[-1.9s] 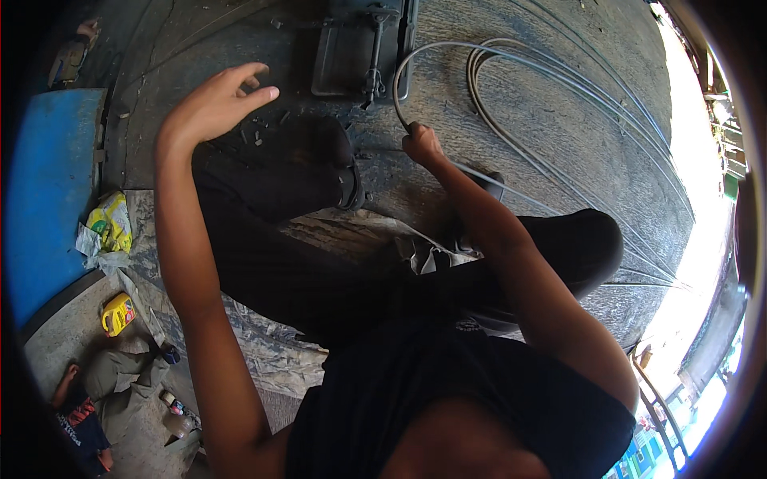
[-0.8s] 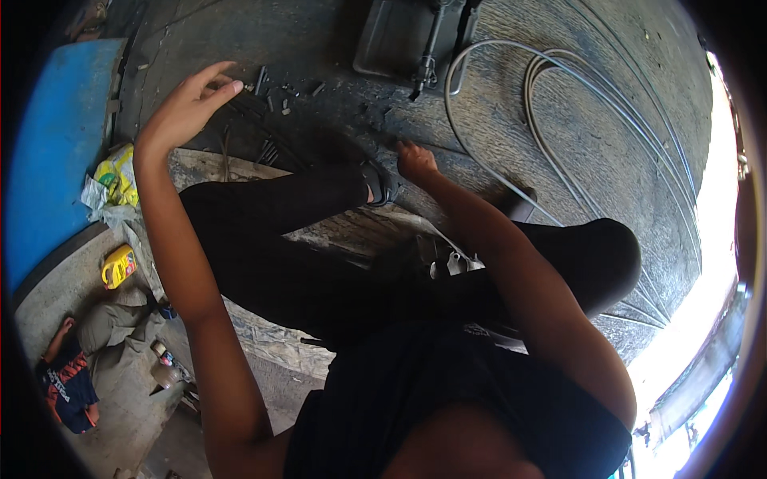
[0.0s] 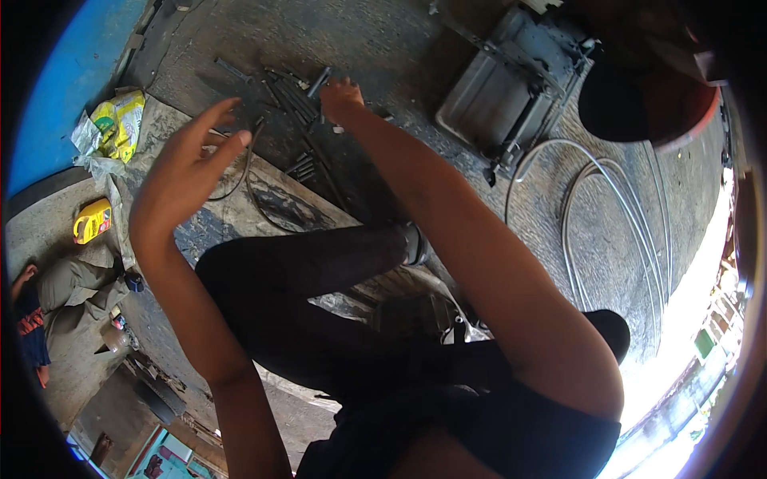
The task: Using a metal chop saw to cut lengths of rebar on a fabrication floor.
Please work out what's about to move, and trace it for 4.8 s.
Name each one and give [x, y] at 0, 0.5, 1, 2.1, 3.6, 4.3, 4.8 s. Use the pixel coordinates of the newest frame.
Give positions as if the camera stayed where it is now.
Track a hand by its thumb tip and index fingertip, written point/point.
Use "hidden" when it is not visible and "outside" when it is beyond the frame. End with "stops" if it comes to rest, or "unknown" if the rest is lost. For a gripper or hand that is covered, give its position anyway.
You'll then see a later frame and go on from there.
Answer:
short cut rebar piece: [319, 81] [345, 103] [427, 173] [595, 105] [598, 114] stops
left hand: [248, 136]/[234, 104] [267, 147]/[250, 108] [348, 139]/[316, 72] [432, 142]/[401, 69] [442, 122]/[411, 54] [447, 126]/[412, 57] unknown
right hand: [331, 108]/[328, 96] [339, 110]/[338, 98] [426, 179]/[441, 143] [594, 110]/[591, 98] [597, 118]/[596, 106] stops

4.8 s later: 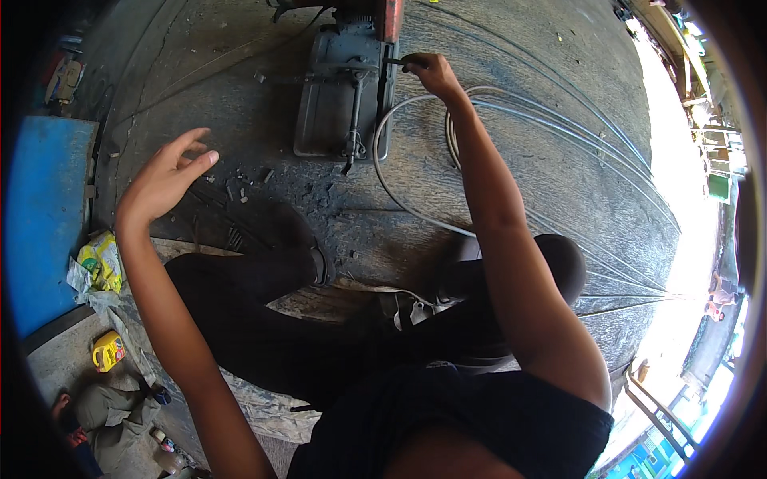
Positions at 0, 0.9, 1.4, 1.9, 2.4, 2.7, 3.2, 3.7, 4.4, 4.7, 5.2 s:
long U-bent rebar: [404, 103] [404, 100] [405, 101] [403, 92] [359, 88] [331, 83] [291, 77] [268, 77] [265, 87] stops
short cut rebar piece: [399, 62] [350, 220] stops
right hand: [409, 65]/[404, 60] [377, 213]/[373, 208] [395, 198]/[406, 209] [397, 196]/[410, 212] [345, 205]/[361, 222] [312, 198]/[328, 215] [266, 188]/[280, 204] [240, 187]/[252, 202] [248, 191]/[259, 203] stops

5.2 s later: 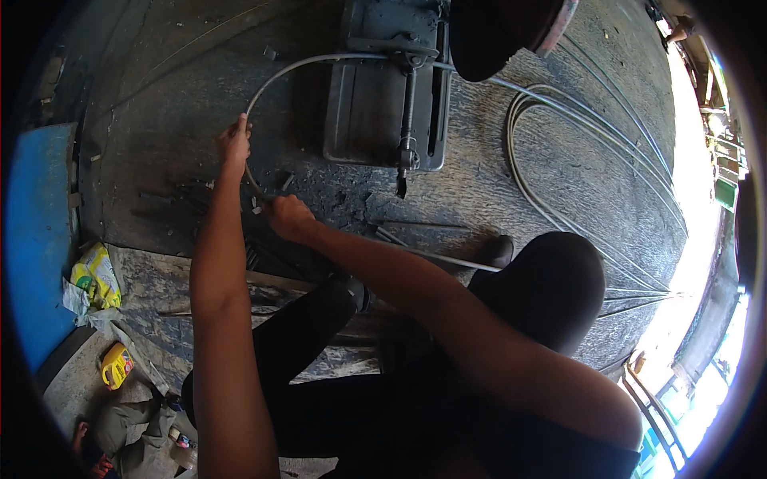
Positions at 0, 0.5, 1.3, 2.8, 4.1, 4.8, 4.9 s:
chop saw vise screw handle: [401, 187] [401, 187] [397, 172] [401, 183] [394, 168] stops
left hand: [243, 114]/[251, 128] [218, 125]/[209, 132] [220, 228]/[196, 184] [225, 260]/[203, 205] unknown
right hand: [268, 207]/[277, 213] [348, 218]/[353, 211] [410, 168]/[425, 163] [386, 181]/[401, 176] [402, 171]/[419, 174] [415, 165]/[399, 164] [414, 165]/[401, 164]

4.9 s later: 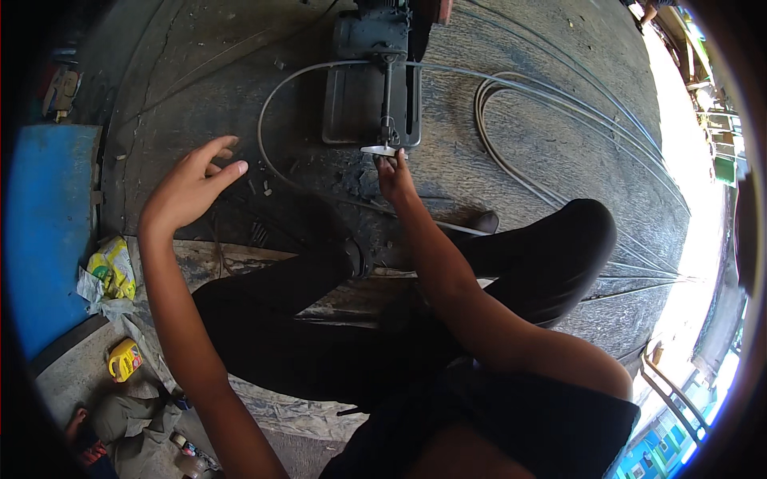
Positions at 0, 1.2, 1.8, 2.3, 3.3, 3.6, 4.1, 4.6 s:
left hand: [241, 165]/[230, 141] [233, 166]/[220, 139] [236, 166]/[224, 141] [233, 165]/[221, 143] [368, 145]/[370, 155] [367, 147]/[375, 150] [370, 152]/[373, 155] [374, 151]/[372, 154]
right hand: [399, 148]/[390, 151] [372, 150]/[386, 151] [380, 144]/[394, 150] [384, 146]/[389, 148] [402, 112]/[417, 118] [410, 122]/[420, 129] [412, 129]/[425, 131] [408, 135]/[430, 131]

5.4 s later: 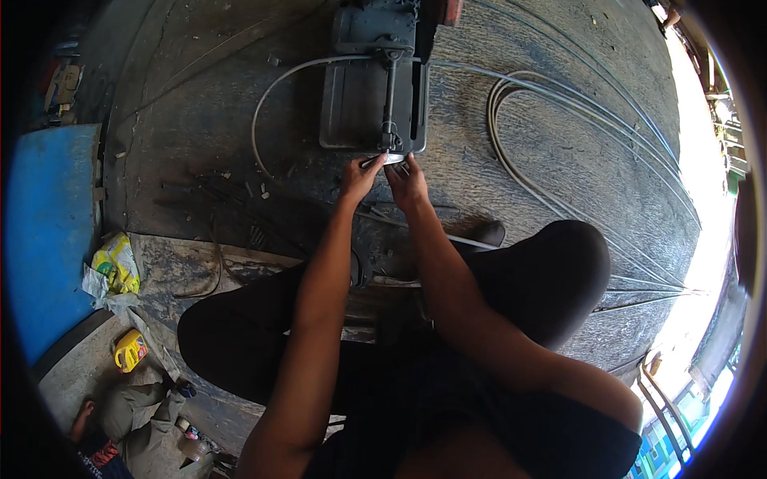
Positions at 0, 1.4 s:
left hand: [386, 156]/[380, 163] [368, 154]/[345, 159]
right hand: [411, 154]/[396, 154] [418, 164]/[415, 166]

